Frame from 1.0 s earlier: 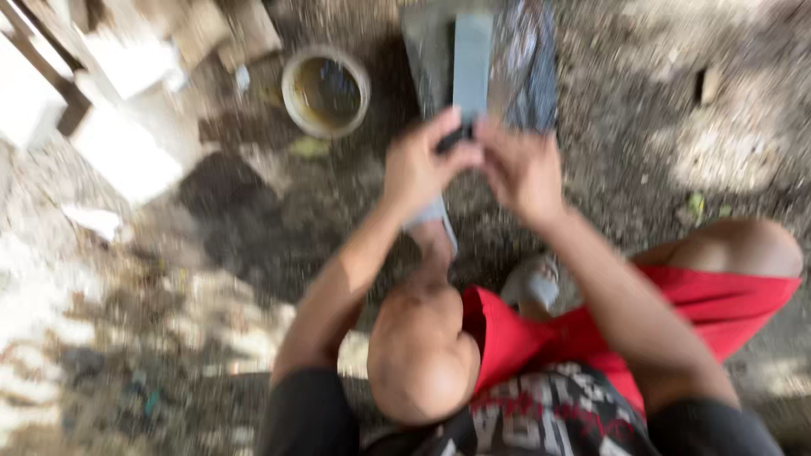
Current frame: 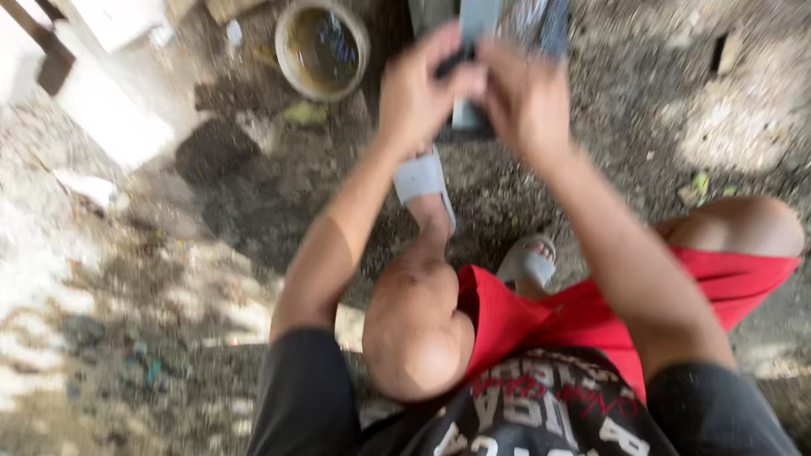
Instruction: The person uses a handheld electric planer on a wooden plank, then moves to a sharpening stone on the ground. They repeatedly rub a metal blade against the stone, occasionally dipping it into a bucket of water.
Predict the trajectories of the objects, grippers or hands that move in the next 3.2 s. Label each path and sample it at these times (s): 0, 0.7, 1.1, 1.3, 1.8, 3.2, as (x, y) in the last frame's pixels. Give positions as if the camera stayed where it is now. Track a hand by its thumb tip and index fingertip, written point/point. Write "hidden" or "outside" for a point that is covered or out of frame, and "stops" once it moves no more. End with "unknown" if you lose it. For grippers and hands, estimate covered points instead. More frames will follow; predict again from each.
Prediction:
dark metal planer blade: (455, 60) (457, 89) (458, 106) (459, 114) (438, 36) (456, 123)
left hand: (480, 77)/(460, 40) (479, 75)/(455, 48) (476, 73)/(456, 49) (483, 103)/(460, 53) (469, 73)/(445, 36) (476, 120)/(457, 70)
right hand: (482, 90)/(485, 51) (478, 70)/(479, 46) (480, 83)/(478, 49) (481, 111)/(480, 70) (467, 80)/(468, 42) (470, 126)/(471, 83)

